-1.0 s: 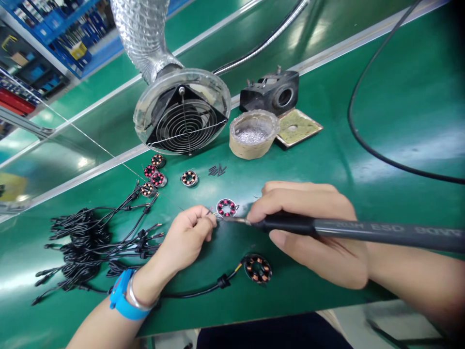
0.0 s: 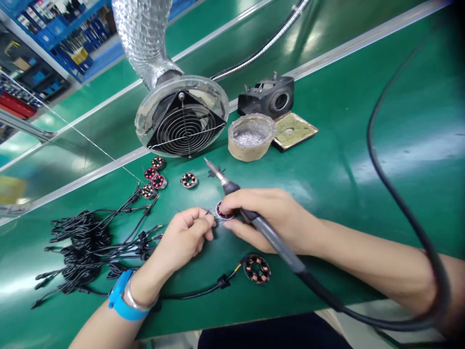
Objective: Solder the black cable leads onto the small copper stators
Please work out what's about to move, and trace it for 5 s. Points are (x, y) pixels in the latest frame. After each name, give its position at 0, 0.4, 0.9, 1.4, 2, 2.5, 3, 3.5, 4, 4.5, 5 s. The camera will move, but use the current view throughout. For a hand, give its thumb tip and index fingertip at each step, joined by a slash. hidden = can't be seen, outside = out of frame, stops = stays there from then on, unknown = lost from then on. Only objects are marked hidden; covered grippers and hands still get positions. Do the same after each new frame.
soldering iron: (263, 228) (256, 225) (248, 226) (242, 234) (261, 286) (220, 265) (86, 117) (119, 115) (121, 101) (243, 173) (204, 213)
red-wound stator: (224, 210) (221, 211) hidden hidden hidden (200, 253) (151, 161) (130, 123) (54, 156) stops
copper-wound stator: (256, 269) (256, 269) (256, 269) (256, 269) (252, 271) (213, 246) hidden hidden hidden hidden hidden
bundled black cable: (193, 295) (192, 294) (190, 295) (179, 310) (135, 307) outside (15, 164) (40, 150) stops
bunch of small stators: hidden hidden hidden (138, 143) (138, 143) (138, 143) (138, 143) (140, 149) (125, 148) (150, 172) (153, 168)
thin solder wire: (75, 128) (75, 128) (75, 128) (75, 128) (75, 128) (75, 128) (75, 128) (75, 128) (75, 128) (75, 128) (38, 98)
left hand: (214, 214)/(209, 230) (210, 221)/(209, 229) (211, 220)/(214, 228) (189, 242)/(205, 225) (136, 323)/(137, 281) outside (57, 168)/(52, 165) (136, 158)/(124, 137) (119, 145)/(117, 142) (144, 175)/(144, 167) (112, 174)/(116, 165)
right hand: (231, 214)/(224, 212) (227, 214)/(219, 212) (223, 218)/(209, 215) (225, 219)/(208, 216) (236, 274)/(225, 249) (207, 248)/(188, 239) (88, 132)/(89, 121) (116, 111)/(119, 102) (94, 104)/(99, 100) (228, 196)/(215, 198) (198, 200)/(191, 204)

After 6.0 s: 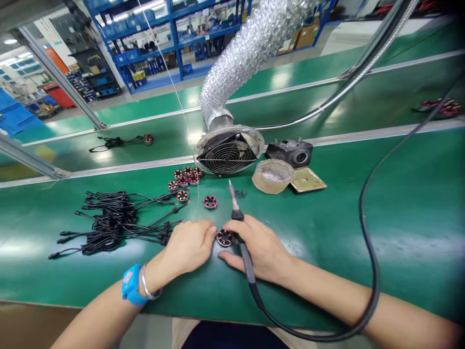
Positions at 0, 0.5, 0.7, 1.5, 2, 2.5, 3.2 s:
soldering iron: (243, 248) (253, 247) (258, 244) (257, 250) (260, 254) (257, 252) (257, 251)
copper-wound stator: (225, 237) (234, 239) (235, 239) stops
thin solder wire: (180, 105) (182, 123) (191, 124) (180, 129) (201, 121) (176, 125) (174, 125)
left hand: (215, 228)/(211, 240) (217, 242)/(222, 230) (222, 246)/(227, 235) (220, 235)/(215, 247) (224, 242)/(222, 246) (230, 245)/(223, 251) (227, 245)/(220, 253)
right hand: (225, 248)/(226, 231) (240, 246)/(231, 225) (242, 245)/(232, 227) (246, 246)/(233, 234) stops

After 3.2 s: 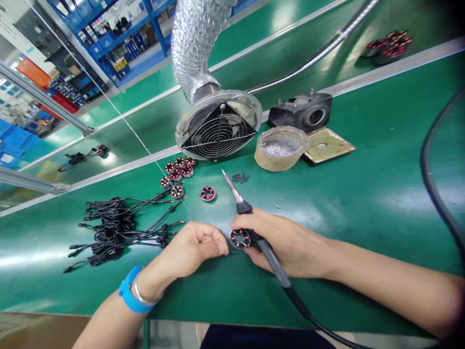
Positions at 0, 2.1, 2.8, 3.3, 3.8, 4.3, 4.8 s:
soldering iron: (264, 248) (269, 232) (285, 230) (280, 234) (268, 229) (274, 227) (277, 242)
copper-wound stator: (240, 238) (250, 225) (254, 229) hidden hidden hidden hidden
thin solder wire: (124, 118) (137, 111) stops
right hand: (256, 242)/(233, 231) (260, 228)/(235, 215) (255, 221)/(250, 212) (250, 223)/(244, 215) (240, 225)/(237, 204) (244, 219)/(243, 205) (245, 215)/(239, 216)

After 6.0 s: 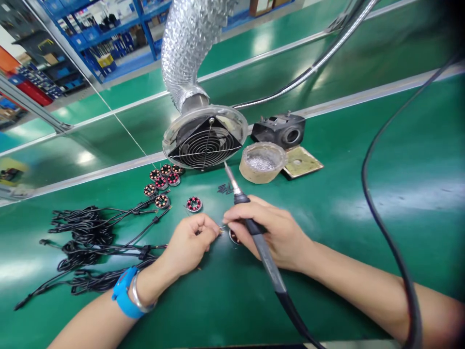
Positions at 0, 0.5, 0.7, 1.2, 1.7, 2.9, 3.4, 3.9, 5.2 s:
soldering iron: (260, 241) (324, 229) (324, 228) (320, 234) (319, 239) (291, 243) (266, 251) (257, 245) (321, 246)
copper-wound stator: (235, 235) (240, 235) (240, 235) (240, 235) (240, 235) (240, 235) (236, 233) (232, 232) (241, 226)
bundled black cable: (96, 280) (100, 278) (101, 277) (102, 276) (103, 276) (100, 278) (99, 281) (102, 280) (108, 276)
right hand: (236, 222)/(229, 221) (278, 222)/(271, 223) (277, 221)/(271, 225) (277, 227)/(269, 229) (277, 232)/(268, 233) (252, 222)/(238, 213) (237, 232)/(224, 230) (236, 235)/(224, 226) (279, 239)/(264, 240)

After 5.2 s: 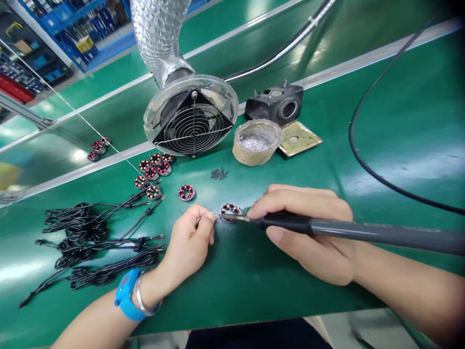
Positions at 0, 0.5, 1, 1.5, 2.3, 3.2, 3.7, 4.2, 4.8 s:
soldering iron: (314, 227) (321, 238) (310, 229) (254, 239) (258, 241) (257, 242) (253, 226) (268, 221) (314, 220)
bundled black cable: (96, 274) (97, 273) (94, 275) (83, 283) (85, 281) (91, 277) (91, 276) (94, 273) (93, 272)
left hand: (211, 212)/(211, 227) (212, 212)/(211, 229) (211, 211)/(211, 228) (214, 220)/(215, 235) (218, 216)/(215, 237) (218, 219)/(215, 237) (212, 219)/(210, 233) (212, 216)/(209, 229) (215, 213)/(212, 230)
right hand: (270, 222)/(254, 225) (273, 232)/(254, 232) (263, 214)/(244, 205) (228, 220)/(214, 223) (229, 224)/(214, 223) (234, 222)/(221, 220) (229, 218)/(220, 214) (238, 209)/(223, 205) (270, 215)/(255, 221)

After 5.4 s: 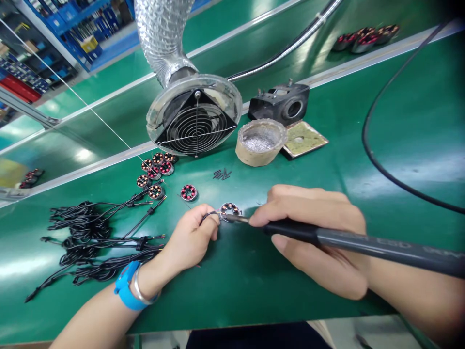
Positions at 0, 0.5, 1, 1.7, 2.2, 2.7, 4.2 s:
soldering iron: (320, 236) (318, 241) (319, 252) (337, 250) (292, 205) (250, 223) (256, 229)
copper-wound stator: (230, 211) (230, 211) (230, 211) (230, 211) (230, 211) (227, 214) (231, 221)
right hand: (276, 228)/(254, 230) (277, 235)/(256, 236) (279, 241)/(257, 243) (286, 232)/(264, 233) (259, 185)/(247, 173) (235, 217)/(227, 215) (237, 224)/(230, 220)

